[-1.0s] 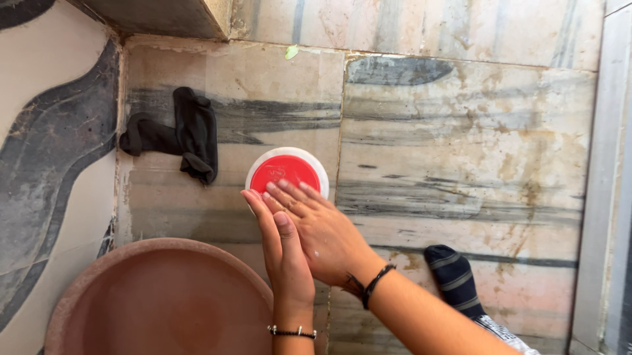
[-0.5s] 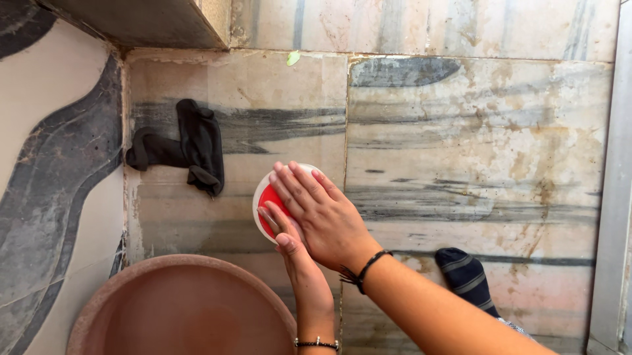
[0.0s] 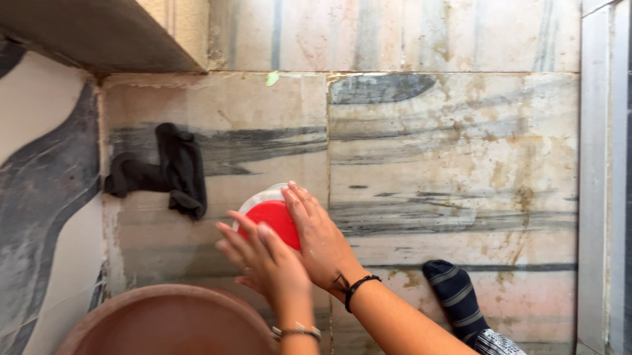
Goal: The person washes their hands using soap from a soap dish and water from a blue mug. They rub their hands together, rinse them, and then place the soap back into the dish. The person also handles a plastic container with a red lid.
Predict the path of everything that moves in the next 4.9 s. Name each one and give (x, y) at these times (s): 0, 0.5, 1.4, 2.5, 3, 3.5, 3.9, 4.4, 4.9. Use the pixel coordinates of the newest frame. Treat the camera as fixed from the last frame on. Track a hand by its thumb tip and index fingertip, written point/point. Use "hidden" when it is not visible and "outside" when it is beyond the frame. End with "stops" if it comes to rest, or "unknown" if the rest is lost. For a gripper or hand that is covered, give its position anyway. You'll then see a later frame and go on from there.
plastic container with red lid: (272, 222) (278, 232) (268, 233) (268, 233) (268, 233) (268, 229) (273, 238) (267, 248) outside
left hand: (270, 223)/(233, 212) (257, 205)/(245, 206) (238, 274)/(278, 258) (274, 329)/outside (306, 304)/(271, 287) (270, 234)/(227, 226) (260, 239)/(234, 234) (225, 255)/(219, 235) outside
right hand: (278, 237)/(289, 191) (309, 197)/(294, 193) (317, 244)/(292, 257) (313, 297)/(296, 313) (332, 270)/(327, 263) (276, 247)/(271, 206) (275, 213)/(284, 191) (290, 205)/(289, 190) (290, 261)/(260, 228)

